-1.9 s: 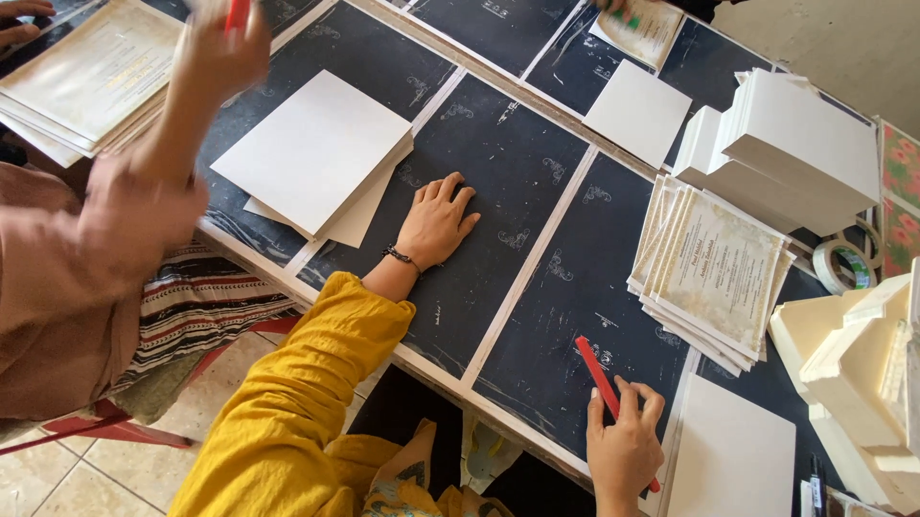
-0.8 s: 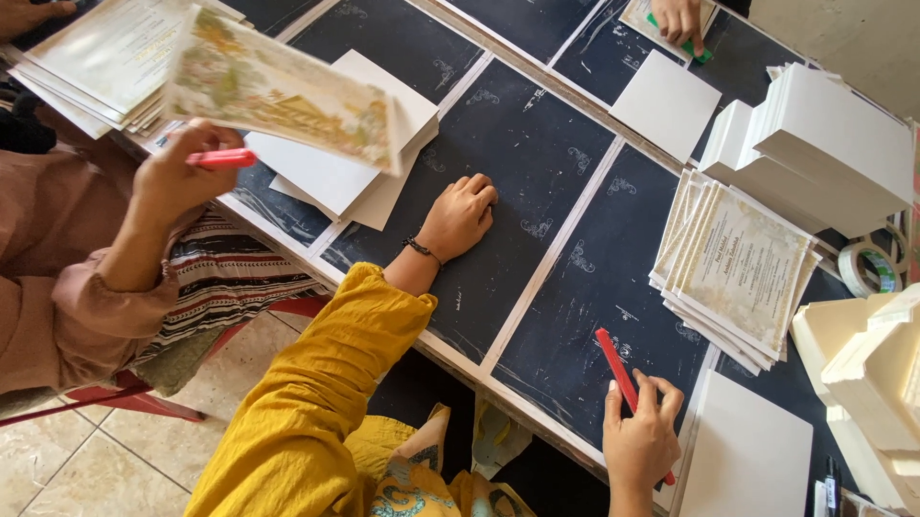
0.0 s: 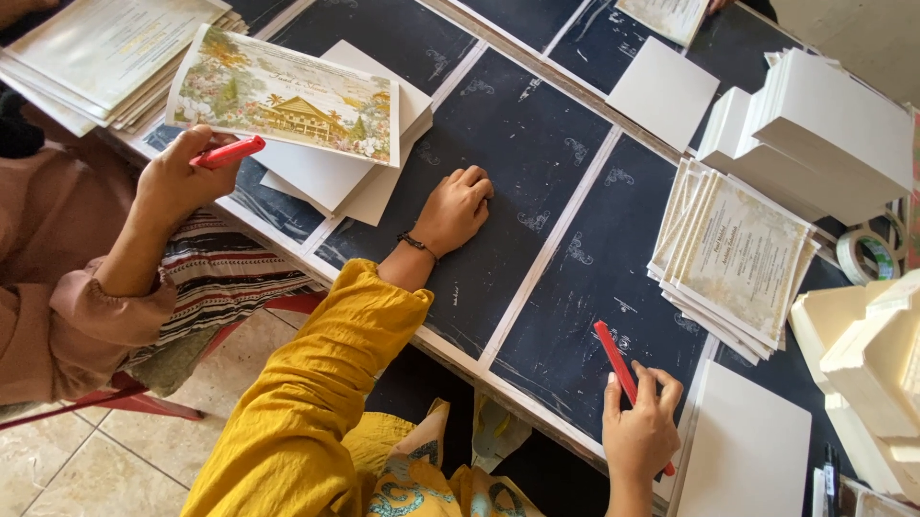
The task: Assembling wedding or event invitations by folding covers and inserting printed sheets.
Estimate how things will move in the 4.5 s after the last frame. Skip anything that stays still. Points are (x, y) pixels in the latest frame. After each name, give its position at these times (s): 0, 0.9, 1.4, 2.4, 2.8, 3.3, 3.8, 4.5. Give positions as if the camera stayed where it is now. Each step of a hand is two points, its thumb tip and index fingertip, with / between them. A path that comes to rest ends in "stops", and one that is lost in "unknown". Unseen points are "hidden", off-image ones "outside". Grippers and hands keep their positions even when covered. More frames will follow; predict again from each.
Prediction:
red folding stick: (631, 393) (629, 392) (631, 392) (620, 393) (612, 392) (627, 394) (627, 440) (605, 497)
folded printed invitation cover: hidden hidden hidden hidden (415, 15) (482, 42) (560, 345) (553, 365)
left hand: (482, 197)/(487, 199) (488, 203)/(492, 199) (503, 155)/(496, 140) unknown
right hand: (613, 376)/(633, 366) (611, 377)/(632, 369) (615, 376)/(632, 371) (607, 383)/(628, 376) (598, 382)/(621, 377) (612, 378)/(629, 369) (610, 406)/(603, 415) (583, 467)/(576, 457)

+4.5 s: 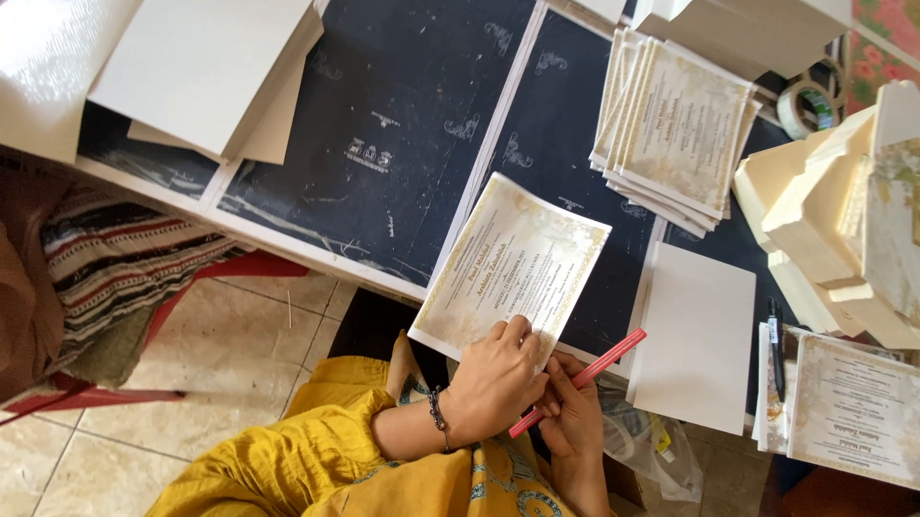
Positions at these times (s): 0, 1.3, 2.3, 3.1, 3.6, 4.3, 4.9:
red folding stick: (576, 383) (627, 333) (811, 408) (628, 318) (618, 300) (609, 296) (603, 291)
folded printed invitation cover: (512, 273) (469, 247) (475, 244) (474, 248) (473, 242) (463, 242) (515, 238)
white insert sheet: (694, 337) (694, 337) (757, 297) (550, 268) (538, 264) (533, 266) hidden
left hand: (543, 373)/(531, 353) (327, 261)/(324, 261) (423, 268)/(436, 244) (455, 308)/(464, 279) (456, 310)/(471, 286) (404, 354)/(412, 317) (522, 297)/(534, 248)
right hand: (553, 362)/(546, 354) (613, 343)/(616, 338) (746, 380)/(777, 392) (585, 314)/(605, 305) (575, 313)/(600, 307) (569, 315)/(595, 312) (570, 307)/(589, 312)

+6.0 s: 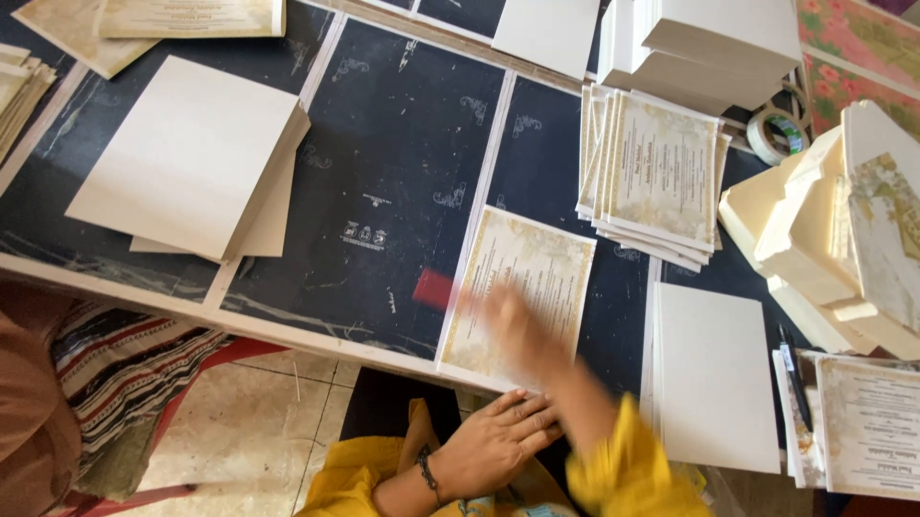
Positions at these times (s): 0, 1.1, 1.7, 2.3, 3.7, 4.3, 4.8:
red folding stick: (474, 304) (591, 384) (809, 275) (815, 420) (610, 382) (808, 403) (731, 410)
folded printed invitation cover: (520, 299) (523, 307) (674, 190) (672, 204) stops
folded printed invitation cover: hidden hidden (341, 10) (352, 7) (490, 302) (488, 303) (474, 298)
white insert sheet: (716, 376) (716, 376) (716, 376) (716, 376) (716, 376) (715, 371) (646, 327)
left hand: (540, 446)/(561, 430) (483, 384)/(468, 329) (404, 222)/(402, 198) (352, 42)/(359, 39) (416, 376)/(418, 372) (444, 407)/(445, 434) (498, 374)/(491, 351)
right hand: (490, 301)/(462, 281) (563, 368)/(576, 382) (768, 254)/(780, 262) (755, 426)/(757, 410) (593, 408)/(611, 391) (746, 408)/(786, 431) (674, 411)/(703, 395)

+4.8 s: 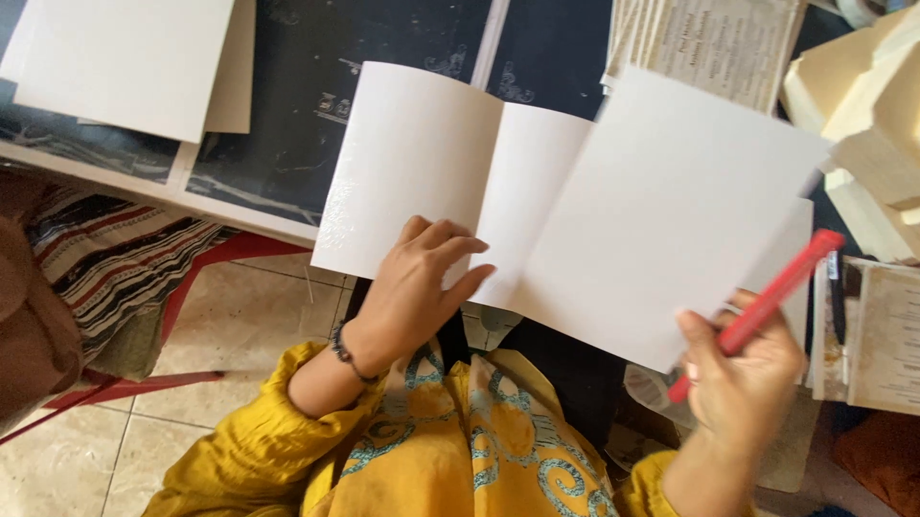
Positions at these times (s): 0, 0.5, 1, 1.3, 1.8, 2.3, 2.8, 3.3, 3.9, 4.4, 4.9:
red folding stick: (755, 316) (657, 263) (647, 241) (638, 241) (634, 240) (626, 241) (573, 225) (497, 157) (520, 208) (594, 160) (596, 158)
folded printed invitation cover: (467, 187) (477, 199) (480, 195) (476, 191) (476, 190) (495, 185) (536, 194) (532, 207) (536, 206) (526, 205) (528, 201)
white insert sheet: (668, 223) (562, 212) (555, 214) (552, 211) (554, 209) (549, 203) hidden hidden hidden hidden hidden
left hand: (489, 270)/(483, 246) (460, 275)/(467, 248) (461, 277)/(470, 248) (461, 274)/(472, 248) (453, 340)/(465, 321) (462, 264)/(480, 240) (539, 362)/(571, 321) (528, 350)/(565, 321) (534, 380)/(571, 340) (589, 297)/(551, 210) (581, 374)/(609, 309)
right hand: (687, 316)/(725, 300) (605, 266)/(634, 248) (591, 269)/(626, 258) (586, 268)/(620, 259) (585, 268)/(617, 260) (602, 248)/(604, 247) (584, 250)/(577, 212) (514, 167)/(467, 136) (536, 200)/(496, 169) (585, 159)/(582, 126) (587, 156)/(584, 127)

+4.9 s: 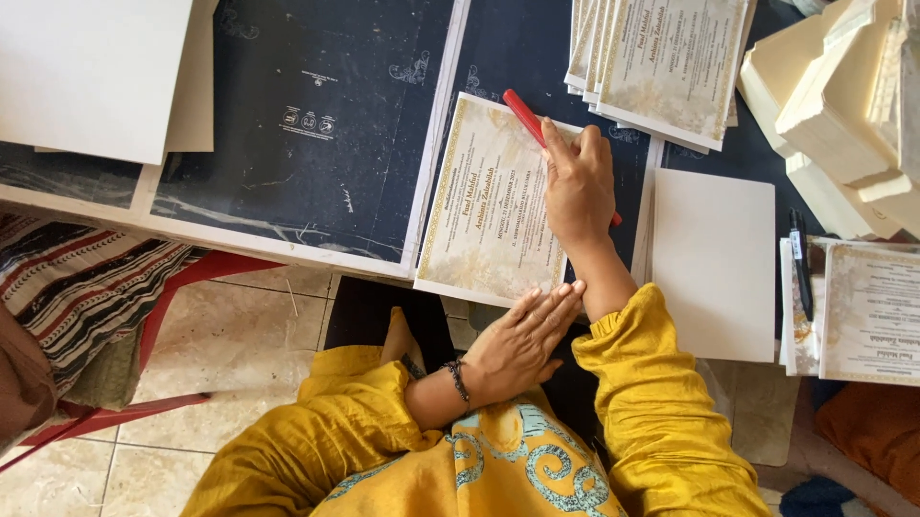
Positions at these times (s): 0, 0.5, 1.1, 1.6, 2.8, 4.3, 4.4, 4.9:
red folding stick: (561, 155) (562, 156) (562, 155) (604, 245) (824, 113) (574, 255) (574, 254) (569, 225)
folded printed invitation cover: (499, 201) (497, 204) (503, 212) (510, 200) (724, 5) (671, 26) stops
left hand: (561, 367)/(583, 302) (538, 320)/(542, 321) (566, 414)/(551, 403) (467, 291)/(460, 278) (377, 201)/(294, 125) outside outside (422, 15)/(425, 11)
right hand: (552, 154)/(546, 126) (557, 157)/(549, 118) (555, 155)/(556, 125) (568, 235)/(577, 251) (778, 78)/(841, 60) (550, 245)/(574, 231) (552, 244)/(573, 231) (560, 235)/(569, 222)

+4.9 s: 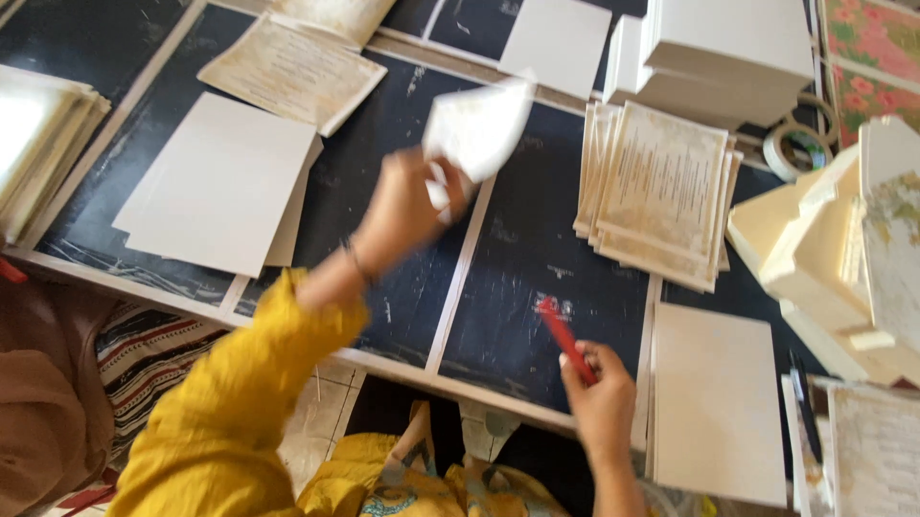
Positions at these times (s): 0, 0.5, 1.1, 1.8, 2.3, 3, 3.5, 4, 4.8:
red folding stick: (574, 352) (576, 410) (578, 388) (802, 438) (845, 494) (636, 391) (623, 379) (604, 360) (591, 350)
folded printed invitation cover: (477, 132) (501, 324) (505, 338) (470, 317) (474, 318) (477, 316) (478, 311) (472, 306) (506, 310)
white insert sheet: (717, 402) (717, 402) (717, 402) (713, 403) (759, 370) (553, 335) (547, 330) (537, 331) hidden
left hand: (458, 191)/(461, 191) (530, 410)/(515, 397) (474, 366)/(473, 360) (326, 328)/(318, 314) (432, 356)/(444, 341) (461, 379)/(468, 354) (454, 383)/(461, 355) (459, 385)/(472, 369) (495, 401)/(505, 376)
right hand: (566, 361)/(574, 349) (537, 392)/(536, 391) (558, 418)/(560, 405) (743, 438)/(788, 463) (780, 452)/(819, 472) (592, 385)/(614, 380) (579, 379)/(603, 374) (568, 381)/(593, 376) (559, 362)/(570, 378)

